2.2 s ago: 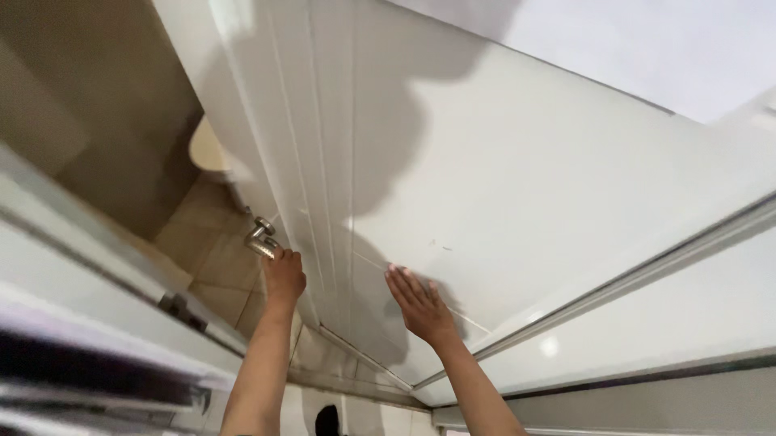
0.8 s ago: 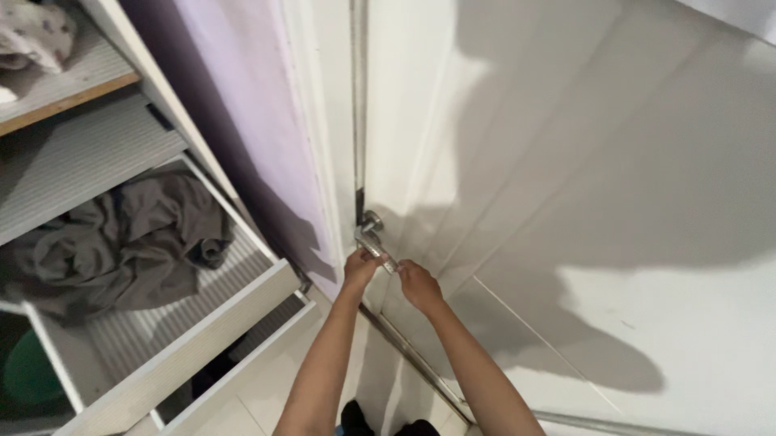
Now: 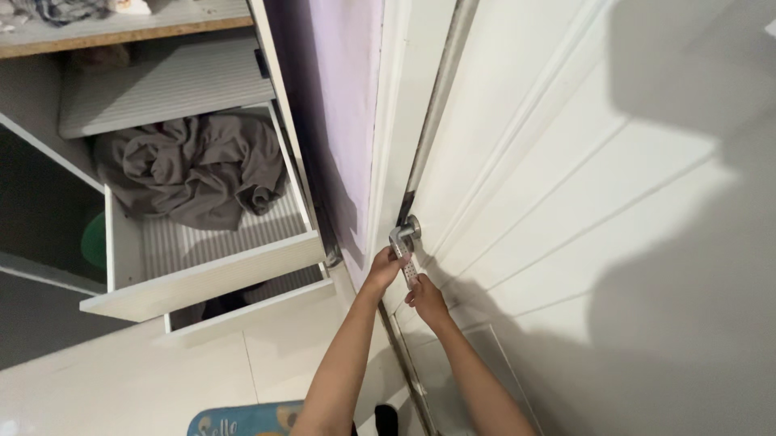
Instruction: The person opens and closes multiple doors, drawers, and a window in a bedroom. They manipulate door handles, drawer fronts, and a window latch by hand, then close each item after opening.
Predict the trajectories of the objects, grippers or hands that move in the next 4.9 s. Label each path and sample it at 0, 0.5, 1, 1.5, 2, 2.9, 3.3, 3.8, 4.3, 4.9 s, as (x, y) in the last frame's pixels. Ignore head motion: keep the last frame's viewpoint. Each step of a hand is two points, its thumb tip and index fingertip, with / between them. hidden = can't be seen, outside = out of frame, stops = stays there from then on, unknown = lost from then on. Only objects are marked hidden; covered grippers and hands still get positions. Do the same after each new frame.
white door with metal lever handle: (558, 242) (535, 233) (526, 246) (495, 267) (487, 274) (455, 279) stops
cream drawer with gray cloth: (200, 218) (200, 218) (200, 218) (200, 218) (200, 218) (200, 218) (200, 218) (191, 212) (186, 217) (185, 222)
left hand: (410, 253)/(405, 247) (402, 262)/(395, 254) (405, 258)/(398, 254) (402, 257)/(404, 260) (402, 258)/(404, 259) (284, 285)/(283, 286) (207, 331)/(205, 310) (193, 301)/(170, 268) (203, 304)/(176, 266) (203, 301)/(177, 263)
right hand: (412, 278)/(409, 285) (406, 286)/(406, 288) (405, 284)/(403, 287) (406, 280)/(405, 285) (405, 283)/(408, 283) (382, 296)/(371, 263) (314, 301)/(300, 269) (270, 279)/(249, 241) (262, 287)/(251, 244) (237, 282)/(246, 244)

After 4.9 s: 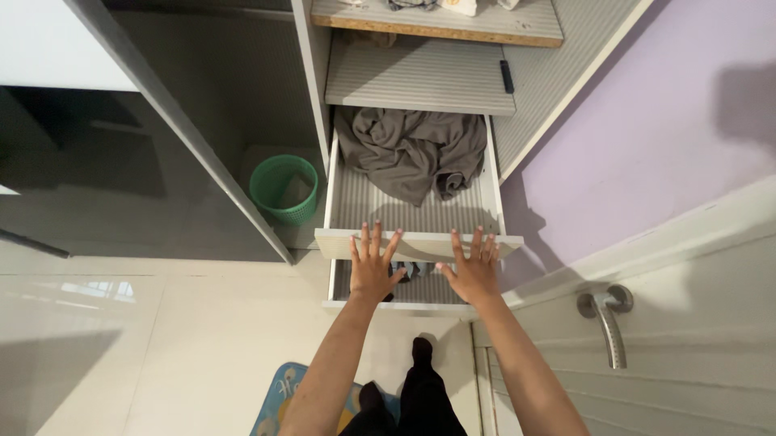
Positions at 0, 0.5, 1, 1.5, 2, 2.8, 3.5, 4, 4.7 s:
cream drawer with gray cloth: (416, 194) (414, 170) (416, 153) (414, 144) (415, 139) (414, 140) (412, 138) (414, 149) (414, 149)
left hand: (404, 270)/(399, 228) (404, 232)/(396, 190) (405, 200)/(392, 160) (390, 185)/(387, 147) (386, 177)/(387, 137) (409, 168)/(391, 132) (406, 168)/(395, 132) (396, 168)/(388, 134) (396, 199)/(374, 169)
right hand: (438, 264)/(454, 232) (439, 244)/(451, 194) (444, 215)/(448, 164) (444, 195)/(445, 145) (450, 172)/(449, 133) (446, 163)/(459, 146) (438, 159)/(450, 143) (442, 169)/(455, 139) (458, 202)/(457, 166)

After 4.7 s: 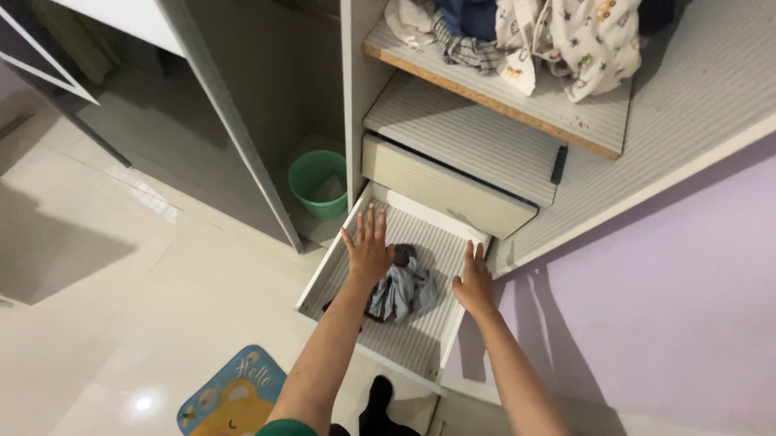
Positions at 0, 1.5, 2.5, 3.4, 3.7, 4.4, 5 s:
cream drawer with dark and light blue clothes: (398, 288) (393, 287) (401, 279) (407, 258) (412, 256) (416, 254) (418, 249)
left hand: (392, 248)/(381, 211) (368, 355)/(352, 331) (384, 325)/(371, 292) (408, 266)/(392, 240) (411, 256)/(374, 234) (414, 246)/(374, 228) (417, 232)/(384, 220)
right hand: (457, 278)/(472, 240) (387, 369)/(396, 358) (403, 338)/(410, 318) (421, 284)/(430, 264) (424, 280)/(434, 255) (436, 290)/(440, 277) (462, 242)/(445, 261)

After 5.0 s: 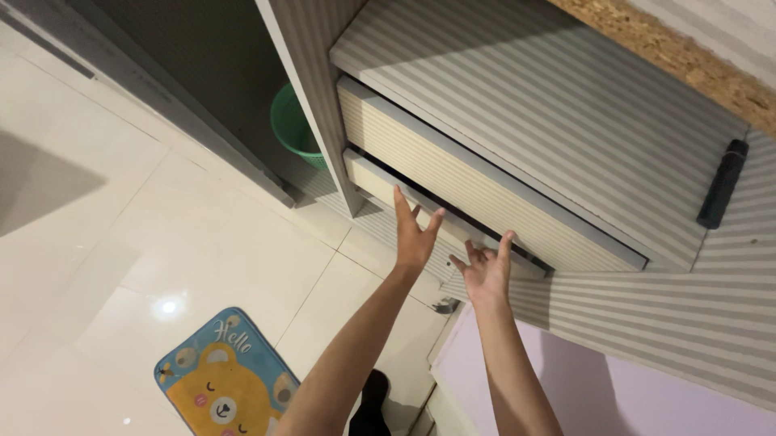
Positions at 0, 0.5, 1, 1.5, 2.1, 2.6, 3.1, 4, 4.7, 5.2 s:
cream drawer with dark and light blue clothes: (443, 220) (442, 216) (442, 216) (427, 228) stops
sliding wardrobe door, white top and black bottom: (127, 79) (127, 79) (127, 79) (127, 79) (127, 79) (127, 79) outside outside outside outside
left hand: (444, 211)/(395, 185) (446, 218)/(400, 180) (438, 222)/(397, 175) (399, 245)/(404, 193) (215, 233)/(187, 163) outside outside unknown
right hand: (513, 235)/(480, 248) (514, 237)/(487, 241) (514, 235)/(487, 238) (481, 256)/(482, 245) (370, 256)/(370, 230) (199, 188)/(180, 153) (14, 8)/outside outside outside (14, 9)/outside

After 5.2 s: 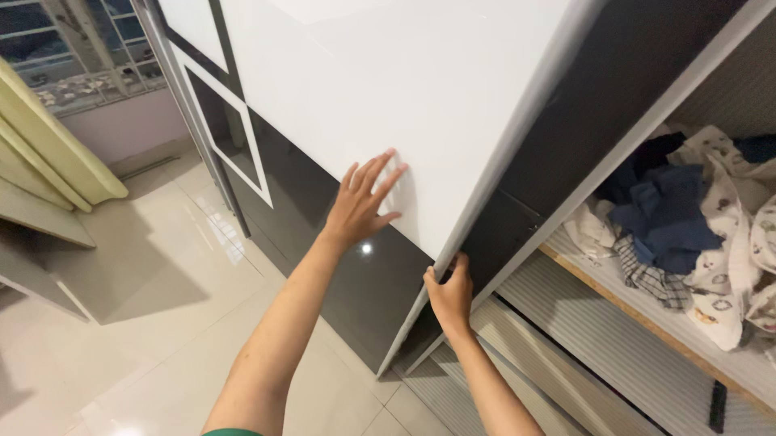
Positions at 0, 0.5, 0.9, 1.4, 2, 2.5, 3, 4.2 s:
sliding wardrobe door, white top and black bottom: (339, 176) (357, 187) (372, 194) (373, 204) (390, 211) (403, 223) (420, 239) (478, 279)
left hand: (400, 221)/(400, 166) (409, 228)/(389, 157) (419, 234)/(399, 164) (420, 241)/(409, 178) (452, 242)/(450, 193) (474, 261)/(481, 212) (506, 294)/(525, 244) (614, 363)/(650, 327)
right hand: (428, 270)/(447, 252) (427, 265)/(446, 230) (452, 239)/(457, 205) (465, 244)/(473, 206) (489, 261)/(500, 224) (522, 285)/(535, 248) (567, 319)/(582, 281) (704, 412)/(744, 389)

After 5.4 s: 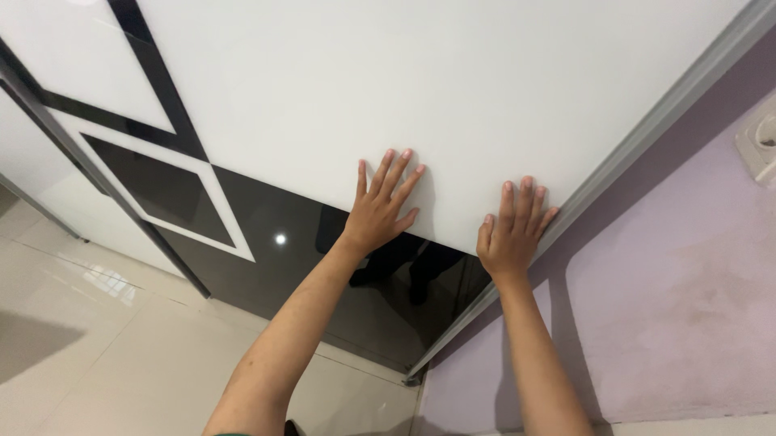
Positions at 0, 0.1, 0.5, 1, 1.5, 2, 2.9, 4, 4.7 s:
sliding wardrobe door, black top and white bottom: (55, 170) (55, 170) (55, 170) (55, 170) (55, 170) (55, 170) (55, 170) (55, 170) outside
left hand: (417, 210)/(421, 167) (418, 211)/(424, 168) (383, 220)/(414, 190) (297, 229)/(311, 195) (57, 246)/(53, 218) outside outside outside outside
right hand: (493, 216)/(509, 185) (495, 217)/(512, 185) (483, 239)/(503, 206) (398, 249)/(406, 213) (226, 237)/(205, 196) (74, 202)/(9, 158) outside outside outside

